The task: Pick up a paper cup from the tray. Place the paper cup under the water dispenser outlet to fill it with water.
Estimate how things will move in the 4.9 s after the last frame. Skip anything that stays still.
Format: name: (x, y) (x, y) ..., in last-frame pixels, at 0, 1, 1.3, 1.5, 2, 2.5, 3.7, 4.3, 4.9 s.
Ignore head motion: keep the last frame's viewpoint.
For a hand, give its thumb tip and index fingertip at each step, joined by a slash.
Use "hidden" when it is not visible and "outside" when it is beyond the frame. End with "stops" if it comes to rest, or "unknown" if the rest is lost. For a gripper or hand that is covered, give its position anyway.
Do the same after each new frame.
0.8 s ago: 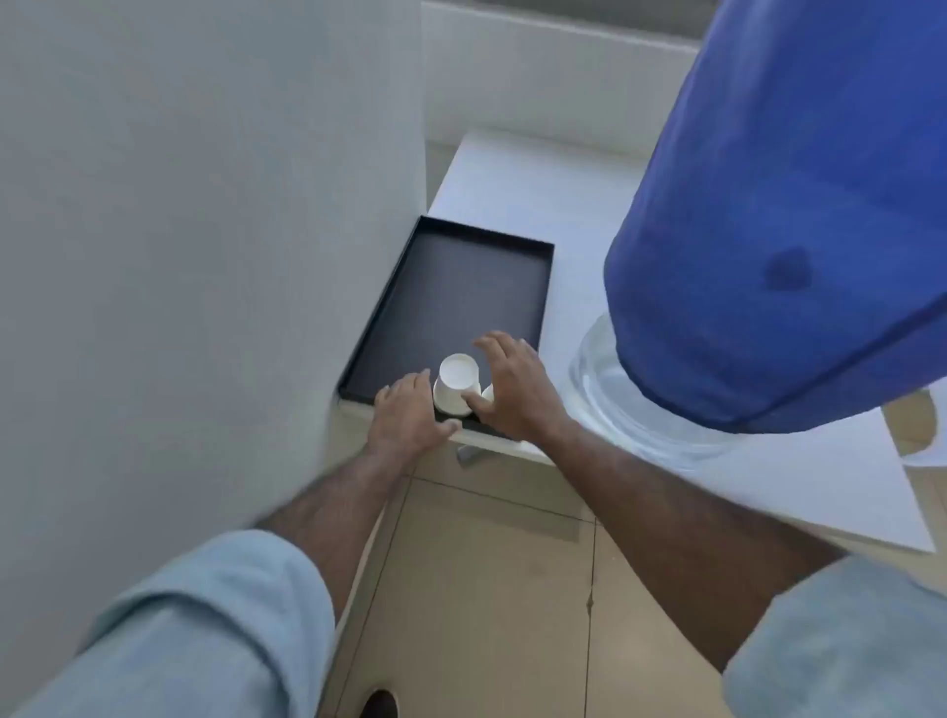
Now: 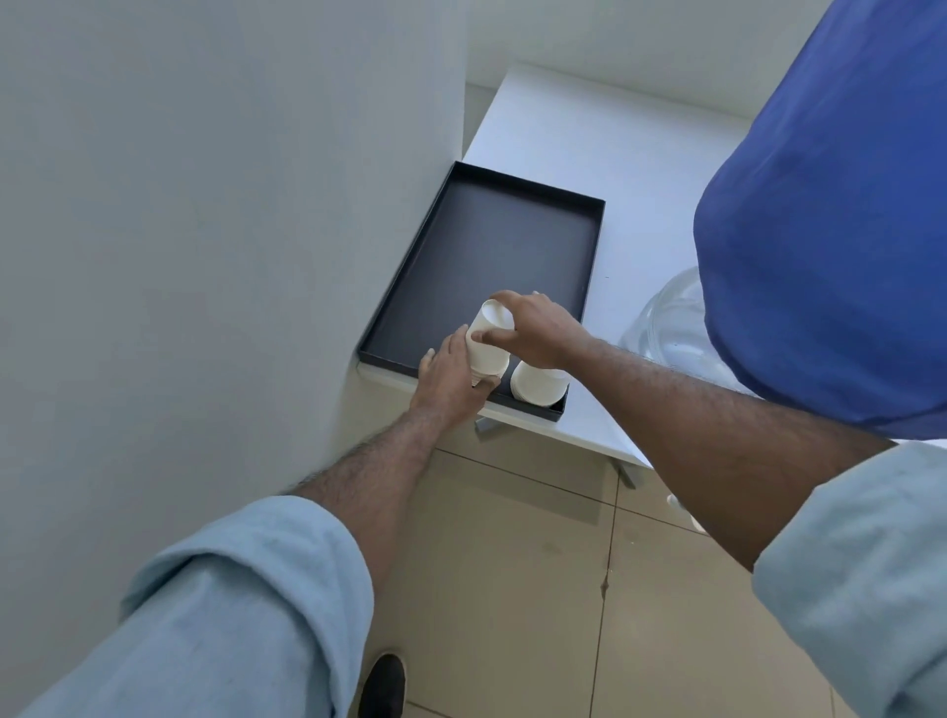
white paper cup: (490, 332) (534, 297) (628, 417) (639, 516) (671, 569) (689, 521) (675, 521) stops
left hand: (496, 375)/(462, 327) (497, 382)/(470, 342) (470, 428)/(441, 373) (583, 458)/(594, 475) (685, 594)/(665, 525) (692, 530)/(714, 506) (713, 491)/(719, 494) stops
right hand: (475, 330)/(492, 298) (529, 295)/(568, 274) (636, 419)/(657, 408) (646, 530)/(654, 508) (643, 597)/(651, 553) (652, 522)/(675, 497) (649, 540)/(683, 509) stops

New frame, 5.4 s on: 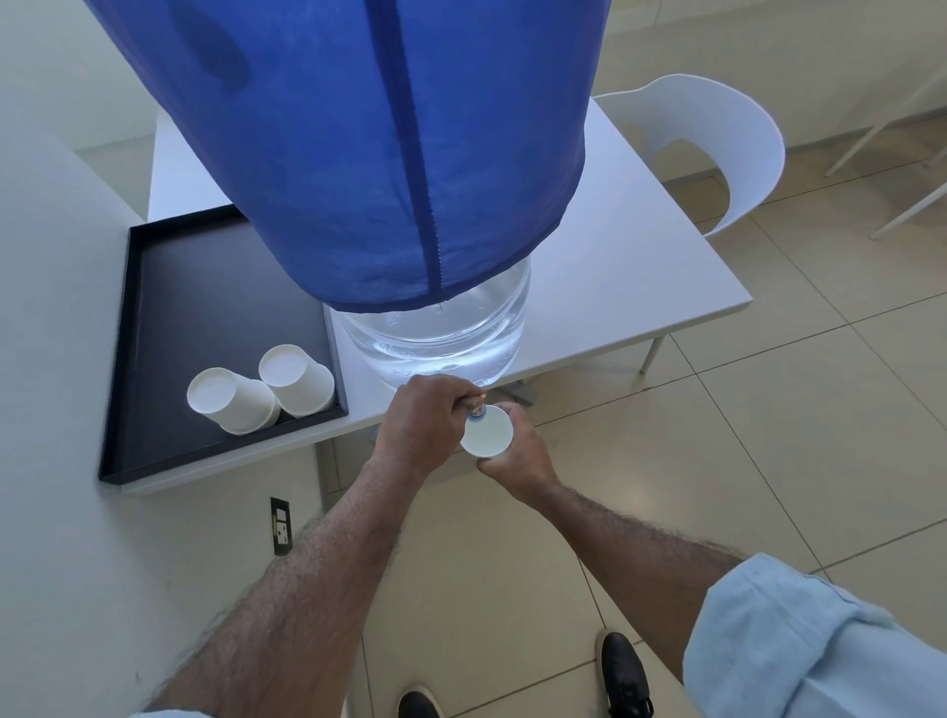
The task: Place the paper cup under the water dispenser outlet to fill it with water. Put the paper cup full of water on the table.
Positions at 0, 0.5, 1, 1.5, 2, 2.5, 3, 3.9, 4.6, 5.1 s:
white paper cup: (487, 432) (487, 433) (488, 434) (488, 433) (489, 432) (490, 431) (490, 431) (496, 432) (558, 411) (579, 325)
left hand: (471, 396)/(481, 395) (473, 397)/(482, 393) (473, 396)/(482, 393) (472, 395)/(483, 393) (471, 397)/(482, 396) (475, 402)/(483, 401) (479, 405)/(486, 402) (466, 444)/(484, 419) (459, 511)/(441, 483) (462, 529)/(449, 506)
right hand: (477, 460)/(486, 415) (478, 462)/(485, 416) (478, 464)/(485, 416) (476, 462)/(486, 415) (476, 460)/(487, 415) (475, 460)/(487, 413) (475, 458)/(489, 414) (478, 457)/(494, 416) (543, 439)/(563, 395) (555, 351)/(589, 307)

